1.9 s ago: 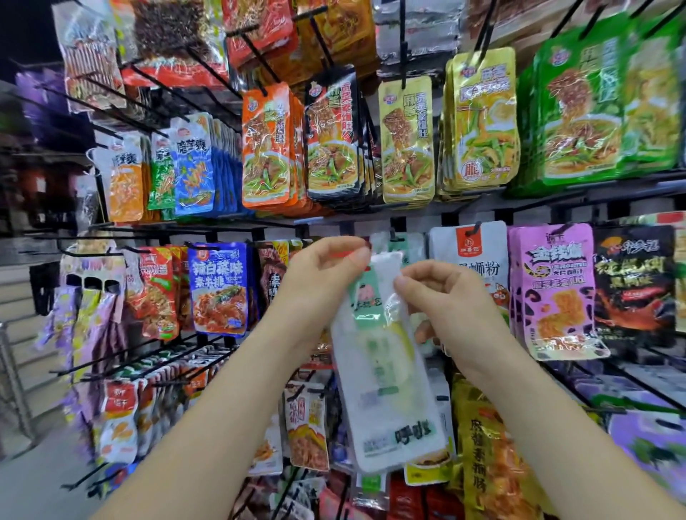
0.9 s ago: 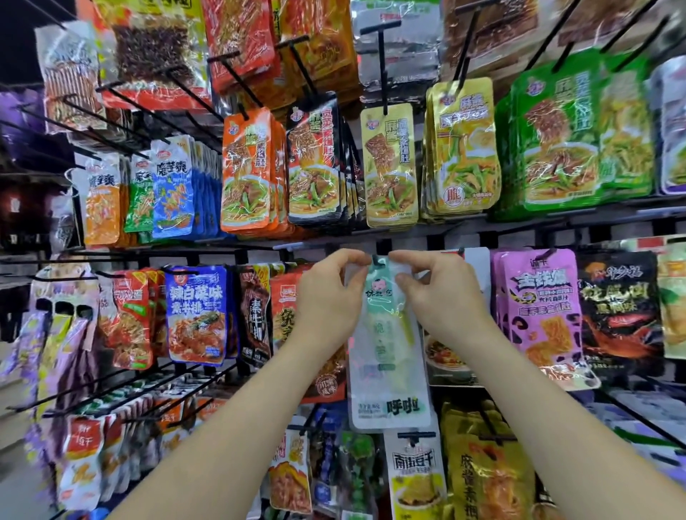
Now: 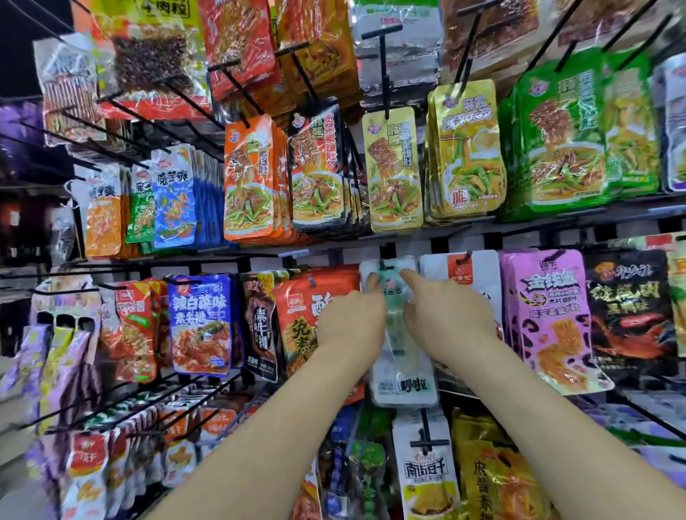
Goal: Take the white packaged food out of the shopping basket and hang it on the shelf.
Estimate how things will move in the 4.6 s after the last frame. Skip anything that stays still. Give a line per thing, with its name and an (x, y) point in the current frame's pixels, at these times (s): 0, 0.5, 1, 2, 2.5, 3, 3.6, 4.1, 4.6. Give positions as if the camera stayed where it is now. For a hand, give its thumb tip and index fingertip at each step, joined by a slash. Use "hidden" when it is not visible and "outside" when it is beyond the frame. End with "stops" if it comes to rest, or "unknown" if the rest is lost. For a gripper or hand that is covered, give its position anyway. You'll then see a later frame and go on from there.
left hand: (367, 312)/(371, 266) (374, 336)/(377, 317) (354, 331)/(377, 329) outside outside outside unknown
right hand: (411, 297)/(402, 265) (404, 316)/(388, 287) (402, 339)/(388, 299) outside outside outside outside outside outside

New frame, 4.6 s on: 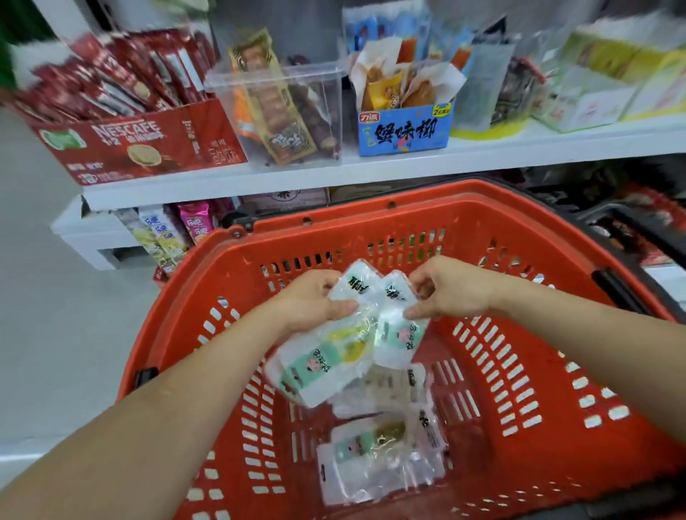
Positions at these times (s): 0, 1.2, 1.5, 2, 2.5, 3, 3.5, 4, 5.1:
white snack packet with green label: (330, 345) outside hidden hidden hidden hidden hidden hidden hidden
left hand: (358, 307)/(359, 299) outside unknown
right hand: (401, 317)/(415, 313) outside unknown

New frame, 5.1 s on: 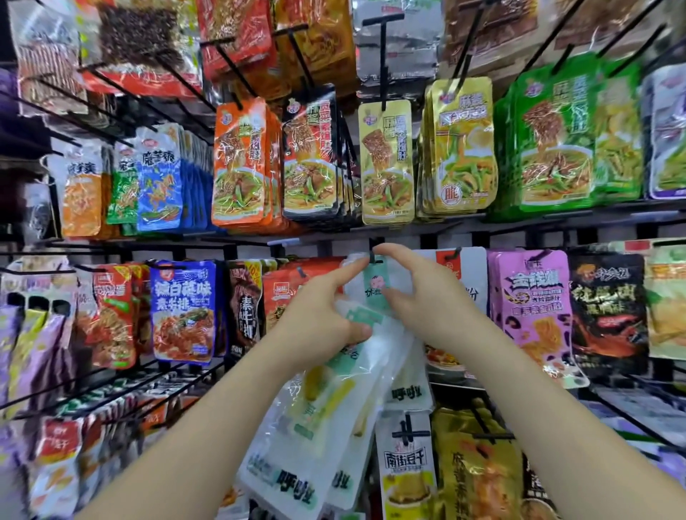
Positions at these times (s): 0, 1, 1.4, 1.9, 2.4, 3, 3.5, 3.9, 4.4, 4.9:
white snack packet with green label: (399, 335) (378, 313) (378, 313) (378, 313) hidden hidden hidden hidden hidden hidden
white snack packet with green label: hidden (375, 407) (383, 443) (389, 381) (403, 348) (391, 330) (389, 320) (392, 326) (378, 277) (378, 277)
white snack packet with green label: (362, 418) hidden hidden (349, 436) (386, 407) hidden hidden hidden (390, 376) (384, 374)
white snack packet with green label: (316, 405) (320, 420) (322, 457) (302, 444) (335, 400) (321, 385) (329, 396) (330, 391) (343, 390) (330, 391)
left hand: (370, 330)/(370, 253) (345, 342)/(339, 308) (331, 361)/(324, 332) (310, 367)/(305, 351) (356, 303)/(353, 289) (354, 308)/(359, 267) (363, 321)/(367, 264) (371, 321)/(375, 266) (362, 313)/(351, 258) (349, 317)/(344, 286)
right hand: (382, 282)/(369, 240) (371, 283)/(355, 298) (370, 350)/(362, 349) (413, 313)/(411, 308) (386, 275)/(395, 245) (387, 268)/(370, 247) (395, 276)/(382, 240) (384, 291)/(367, 266) (372, 279)/(358, 291) (378, 297)/(379, 302)

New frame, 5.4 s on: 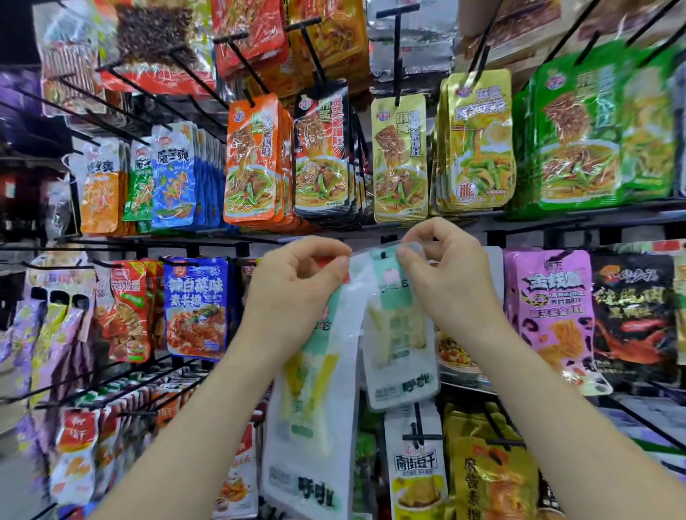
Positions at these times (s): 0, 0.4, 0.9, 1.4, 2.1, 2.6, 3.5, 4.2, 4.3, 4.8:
white snack packet with green label: (313, 399) (323, 397) (337, 400) (340, 403) (353, 380) (393, 380) (396, 344) (394, 325) (396, 326) (400, 327)
left hand: (346, 260)/(356, 256) (384, 277)/(381, 245) (388, 291)/(382, 248) (399, 300)/(395, 267) (357, 254)/(354, 283) (382, 313)/(361, 258) (388, 301)/(379, 248) (370, 343)/(374, 294) (363, 351)/(370, 323) (342, 346)/(360, 336)
right hand: (399, 246)/(402, 250) (399, 251)/(401, 256) (400, 261)/(406, 235) (402, 291)/(377, 272) (378, 296)/(360, 303) (412, 299)/(418, 286) (411, 274)/(390, 248) (403, 296)/(390, 270) (393, 307)/(374, 285) (405, 318)/(388, 297)

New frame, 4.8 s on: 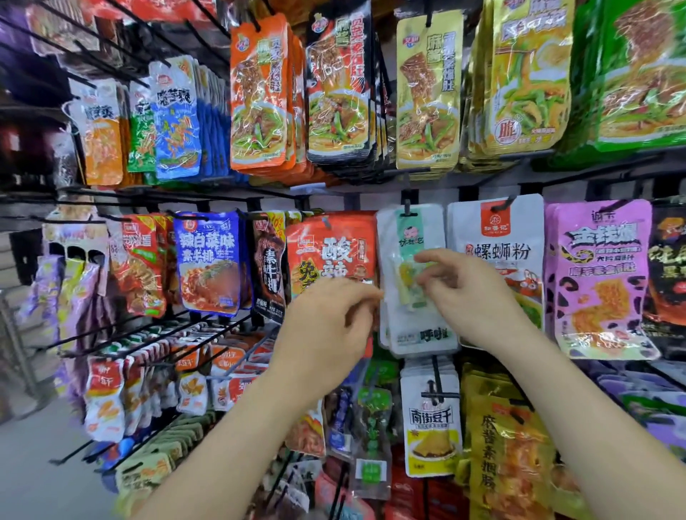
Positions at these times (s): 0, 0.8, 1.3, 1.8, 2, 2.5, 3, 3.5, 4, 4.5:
left hand: (360, 303)/(379, 293) outside outside outside outside outside outside outside outside outside
right hand: (427, 276)/(409, 253) outside outside outside outside outside outside outside outside outside

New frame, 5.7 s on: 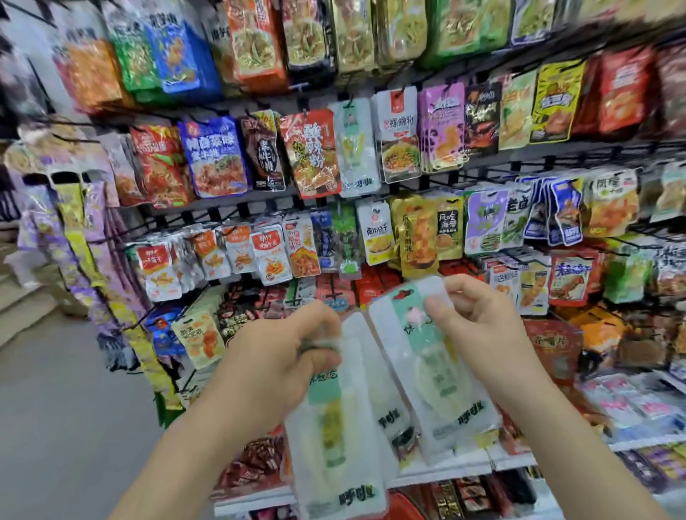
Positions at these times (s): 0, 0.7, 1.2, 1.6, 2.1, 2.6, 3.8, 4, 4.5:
white snack packet with green label: (434, 365) (371, 205) (381, 128) (375, 119) (373, 127) (375, 125) (377, 110) (377, 110) hidden
white snack packet with green label: (384, 391) (370, 252) (390, 180) (390, 178) (390, 193) (390, 193) (383, 195) (373, 185) (369, 146)
white snack packet with green label: (334, 429) (337, 261) (365, 192) (365, 186) (367, 200) (367, 198) (360, 208) (348, 208) (344, 185)
left hand: (339, 351)/(337, 326) (333, 206)/(343, 183) (364, 146)/(361, 95) (360, 136)/(351, 83) (364, 151)/(345, 99) (363, 150)/(345, 105) (347, 156)/(327, 156) (328, 161)/(324, 149) (349, 144)/(354, 99)
right hand: (425, 295)/(419, 298) (358, 177)/(358, 145) (362, 108)/(363, 81) (356, 97)/(357, 76) (360, 110)/(354, 89) (359, 127)/(349, 112) (359, 163)/(355, 155) (367, 155)/(370, 133) (363, 110)/(350, 87)

